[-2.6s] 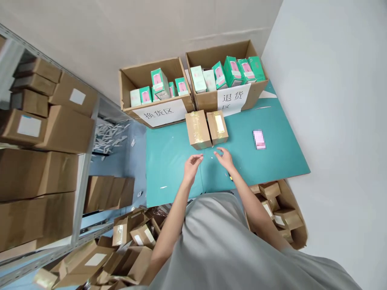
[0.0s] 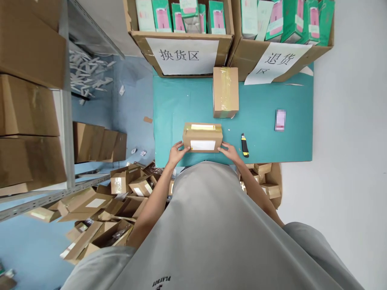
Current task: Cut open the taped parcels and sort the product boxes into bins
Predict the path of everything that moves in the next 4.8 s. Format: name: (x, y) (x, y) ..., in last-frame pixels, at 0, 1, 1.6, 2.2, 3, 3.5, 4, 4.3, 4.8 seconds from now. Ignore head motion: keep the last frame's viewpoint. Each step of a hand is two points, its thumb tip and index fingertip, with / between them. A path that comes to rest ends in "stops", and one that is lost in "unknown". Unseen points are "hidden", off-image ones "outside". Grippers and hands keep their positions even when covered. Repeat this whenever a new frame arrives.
small taped cardboard parcel: (203, 137) (204, 140) (206, 141) (205, 141) (206, 143) (206, 138) (206, 142) (205, 143) (229, 141)
left hand: (190, 147)/(187, 144) (192, 156)/(189, 149) (190, 147)/(188, 141) (192, 152)/(192, 143) (189, 151)/(189, 151) (191, 148)/(189, 146) (188, 144)/(187, 144) (188, 145)/(189, 144) (242, 157)/(245, 150)
right hand: (216, 147)/(216, 144) (219, 151)/(218, 149) (223, 145)/(221, 141) (220, 151)/(219, 145) (225, 148)/(222, 147) (222, 145)/(222, 145) (223, 142)/(223, 142) (225, 143)/(224, 140) (239, 141)/(237, 140)

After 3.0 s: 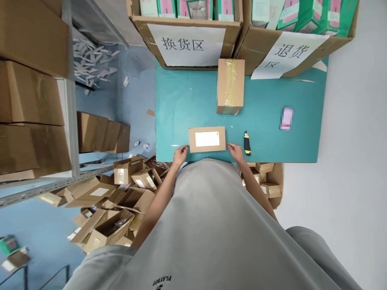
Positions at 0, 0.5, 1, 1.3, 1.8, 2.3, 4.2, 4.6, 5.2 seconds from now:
small taped cardboard parcel: (207, 139) (208, 135) (207, 139) (208, 139) (234, 138) (234, 139) (192, 138) (211, 139) (211, 133)
left hand: (190, 146)/(190, 146) (192, 143)/(190, 142) (189, 139)/(188, 139) (189, 141)/(190, 139) (244, 156)/(248, 148) (240, 159)/(242, 148) unknown
right hand: (226, 145)/(224, 144) (224, 142)/(224, 142) (225, 139)/(225, 138) (226, 140)/(225, 137) (242, 139)/(239, 137) (243, 139)/(239, 137) (186, 159)/(184, 141) (221, 141)/(223, 140) (219, 145)/(223, 141)

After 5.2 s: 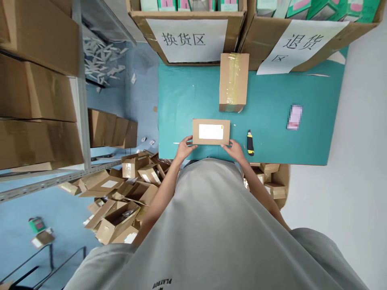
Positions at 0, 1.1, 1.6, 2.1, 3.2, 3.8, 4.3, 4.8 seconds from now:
small taped cardboard parcel: (211, 132) (211, 138) (215, 136) (215, 136) (208, 139) stops
larger cardboard parcel with yellow tape: (233, 81) (233, 81) (234, 82) (260, 79) stops
black and yellow utility knife: (250, 143) (250, 143) (250, 143) (250, 143) (243, 136) (204, 140) (206, 137) (208, 138)
left hand: (197, 145)/(194, 135) (192, 134)/(188, 127) (229, 109)/(220, 98) (249, 109)/(243, 96) (201, 143)/(198, 130) (198, 146)/(199, 133) stops
right hand: (221, 144)/(225, 139) (228, 134)/(229, 131) (237, 96)/(239, 94) (260, 94)/(261, 90) (242, 129)/(240, 127) (202, 141)/(202, 140) (203, 139)/(203, 138) (203, 138)/(203, 139)

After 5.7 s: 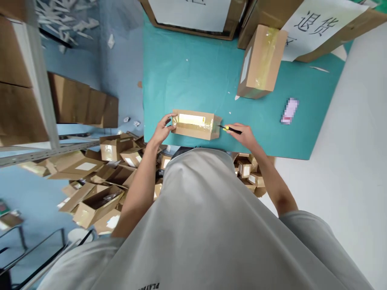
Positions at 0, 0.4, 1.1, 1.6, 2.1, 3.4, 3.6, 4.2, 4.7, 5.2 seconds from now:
small taped cardboard parcel: (196, 125) (187, 123) (206, 125) stops
black and yellow utility knife: (232, 130) (215, 130) (228, 116) (199, 135) (194, 132) (226, 133) (225, 132) (224, 135) stops
left hand: (175, 127)/(177, 113) (166, 124)/(166, 113) (186, 115)/(190, 113) (195, 120)/(194, 117) (193, 119)/(195, 117) (213, 132)/(220, 127) (214, 135)/(221, 126) (212, 132)/(219, 127) (210, 134)/(216, 126) (208, 134)/(213, 125)
right hand: (227, 130)/(224, 128) (207, 126)/(211, 128) (220, 117)/(227, 113) (197, 138)/(199, 128) (193, 136)/(198, 127) (224, 134)/(224, 131) (224, 134)/(226, 129) (223, 140)/(225, 133) (223, 137)/(221, 129) (222, 139)/(219, 128)

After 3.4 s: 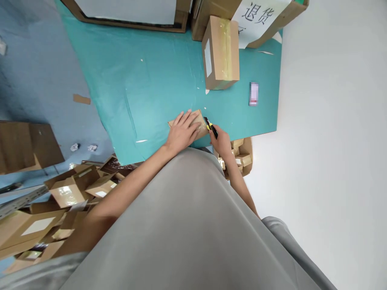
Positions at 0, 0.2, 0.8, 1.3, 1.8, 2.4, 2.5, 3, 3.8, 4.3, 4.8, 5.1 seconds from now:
small taped cardboard parcel: (189, 127) (188, 126) (189, 127) (187, 128) (187, 128) (187, 126) (186, 127) (188, 128) (176, 130) (191, 127) stops
black and yellow utility knife: (211, 128) (209, 127) (210, 131) (208, 131) (207, 133) (205, 128) (205, 126) (216, 139) (203, 129) (212, 118) (186, 129) (184, 128)
left hand: (200, 131)/(204, 125) (201, 134)/(204, 123) (199, 131)/(203, 125) (197, 134)/(199, 125) (194, 134)/(196, 124) (193, 134)/(195, 125) (193, 134)/(195, 126) (192, 135)/(194, 127) (171, 146)/(161, 133) (178, 133)/(173, 125) stops
right hand: (210, 129)/(208, 126) (210, 130)/(209, 125) (211, 136)/(210, 129) (210, 133)/(205, 126) (209, 135)/(203, 125) (209, 130)/(202, 124) (210, 130)/(204, 124) (218, 139)/(214, 139) (197, 120)/(198, 126) (211, 120)/(210, 119) (189, 130)/(186, 129) (185, 129)/(183, 127)

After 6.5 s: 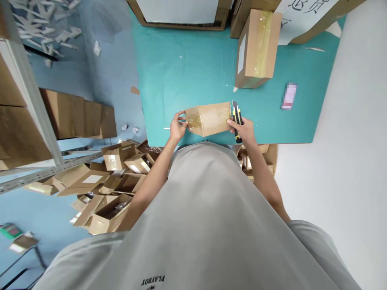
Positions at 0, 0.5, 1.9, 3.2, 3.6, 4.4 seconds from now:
black and yellow utility knife: (237, 122) (237, 112) (207, 134) (233, 123) (233, 128) (233, 128)
left hand: (190, 120)/(186, 112) (199, 112)/(200, 111) (200, 114)/(201, 113) (226, 125)/(231, 119) (226, 121)/(231, 119) (226, 122)/(227, 119)
right hand: (226, 119)/(231, 121) (231, 114)/(234, 111) (211, 140)/(210, 132) (234, 126)/(233, 119) (233, 132)/(232, 129) (234, 133)/(235, 126)

